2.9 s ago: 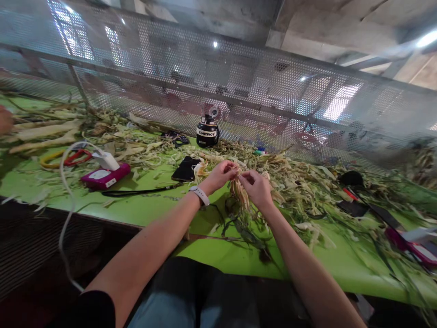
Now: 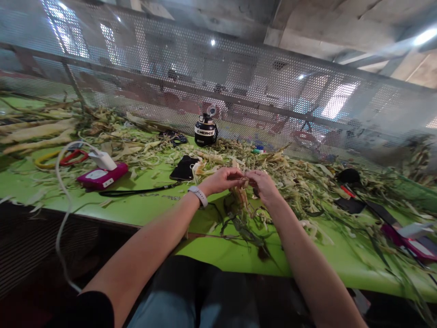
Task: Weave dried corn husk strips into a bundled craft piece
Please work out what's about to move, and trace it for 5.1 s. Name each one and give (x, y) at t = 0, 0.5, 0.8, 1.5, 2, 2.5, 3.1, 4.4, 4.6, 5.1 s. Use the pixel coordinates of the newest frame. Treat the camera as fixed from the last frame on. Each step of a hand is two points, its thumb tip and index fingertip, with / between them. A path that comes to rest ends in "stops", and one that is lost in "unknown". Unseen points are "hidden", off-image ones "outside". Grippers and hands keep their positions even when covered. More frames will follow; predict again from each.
left hand: (245, 184)/(247, 181) (246, 185)/(246, 183) (246, 187)/(247, 186) (246, 189)/(249, 189) (246, 186)/(244, 188) (244, 179)/(242, 178) (240, 169)/(238, 170) (244, 183)/(242, 179) (244, 188)/(240, 187) (246, 186)/(249, 185)
right hand: (244, 172)/(247, 177) (243, 169)/(250, 183) (243, 172)/(251, 184) (244, 170)/(252, 181) (247, 166)/(251, 180) (240, 170)/(245, 184) (238, 174)/(237, 185) (243, 173)/(241, 172) (236, 177)/(238, 177) (238, 175)/(242, 178)

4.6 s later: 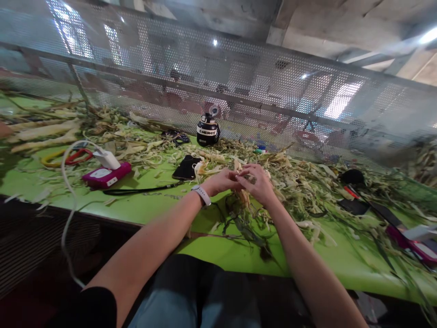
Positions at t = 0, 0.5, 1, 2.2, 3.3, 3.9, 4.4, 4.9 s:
small woven corn husk piece: (238, 175) (243, 177) (247, 178) (243, 169) (244, 171) (246, 172) stops
left hand: (246, 188)/(242, 186) (248, 185)/(251, 185) (253, 190)/(246, 195) (243, 167)/(247, 164) (248, 171)/(242, 170) (245, 174)/(245, 174) (248, 179)/(248, 183) (247, 178)/(245, 182)
right hand: (238, 177)/(239, 177) (240, 174)/(244, 177) (245, 168)/(247, 175) (247, 173)/(248, 179) (244, 167)/(247, 179) (250, 169)/(249, 175) (247, 169)/(243, 171) (249, 164)/(250, 176)

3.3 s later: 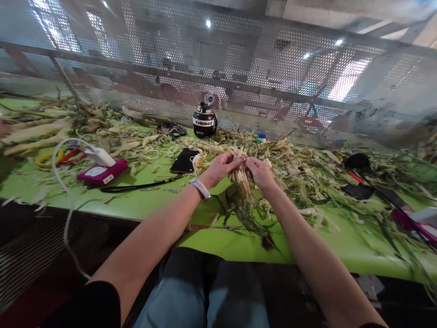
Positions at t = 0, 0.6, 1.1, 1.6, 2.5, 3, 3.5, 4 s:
left hand: (247, 161)/(242, 161) (244, 165)/(244, 164) (248, 170)/(248, 173) (247, 169)/(245, 173) (241, 160)/(243, 160) (247, 168)/(248, 155) (239, 155)/(243, 154) (238, 155)/(237, 158)
right hand: (242, 157)/(247, 169) (249, 159)/(249, 165) (246, 159)/(242, 162) (248, 154)/(250, 166) unknown

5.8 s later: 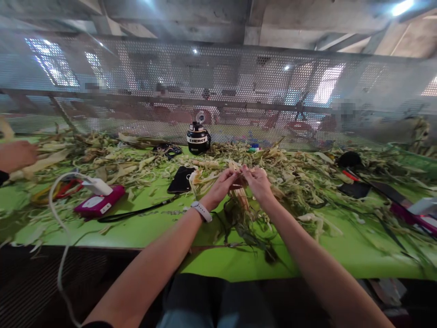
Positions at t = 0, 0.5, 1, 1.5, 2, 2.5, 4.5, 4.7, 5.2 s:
small woven corn husk piece: (240, 173) (239, 173) (241, 177) (241, 177) (241, 177) (256, 124) hidden hidden (274, 132)
left hand: (242, 174)/(238, 179) (241, 171)/(240, 184) (244, 179)/(236, 193) (246, 182)/(248, 178) (247, 184)/(250, 185) (246, 164)/(249, 159) (348, 237)/(336, 225) (344, 218)/(344, 223) (313, 242)/(315, 237)
right hand: (243, 166)/(243, 179) (241, 167)/(235, 179) (246, 165)/(239, 178) (240, 173)/(240, 177) (239, 172)/(242, 176) (261, 119)/(255, 124) unknown

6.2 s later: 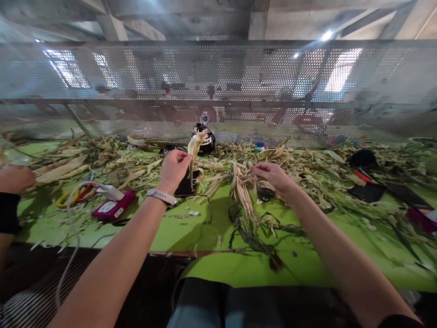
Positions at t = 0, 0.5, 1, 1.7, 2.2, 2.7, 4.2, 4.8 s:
pale curled corn husk with thin tail: (196, 144) (231, 156) (250, 165) (256, 169) (255, 169) (269, 163) (296, 179) (296, 179)
long yellow-green corn husk strip: hidden hidden hidden hidden hidden hidden (306, 118) (228, 167)
left hand: (193, 159)/(190, 161) (229, 171)/(225, 173) (240, 191)/(240, 185) (243, 186)/(239, 194) (239, 196)/(235, 196) (226, 204)/(227, 204) (231, 182)/(229, 185) (217, 163)/(218, 163)
right hand: (250, 170)/(250, 173) (242, 176)/(245, 187) (245, 172)/(252, 184) (244, 176)/(249, 186) (246, 175)/(250, 186) (261, 166)/(263, 177) (328, 140)/(324, 142) (259, 167)/(254, 164)

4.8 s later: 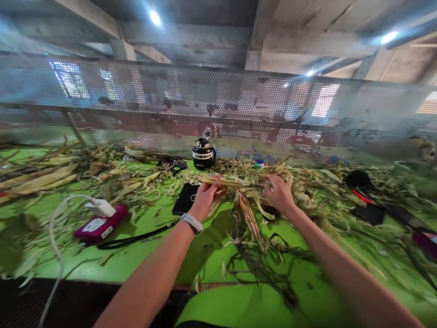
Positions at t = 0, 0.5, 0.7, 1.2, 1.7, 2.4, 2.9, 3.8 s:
left hand: (222, 179)/(222, 178) (229, 184)/(223, 172) (220, 178)/(212, 172) (227, 181)/(218, 179) (232, 189)/(228, 176) (241, 191)/(237, 187) (248, 197)/(243, 185) (247, 194)/(244, 190)
right hand: (263, 184)/(259, 180) (244, 180)/(243, 186) (273, 175)/(268, 178) (228, 196)/(237, 192) (241, 186)/(242, 197) (242, 184)/(242, 189) (247, 181)/(245, 186) (245, 183)/(245, 185)

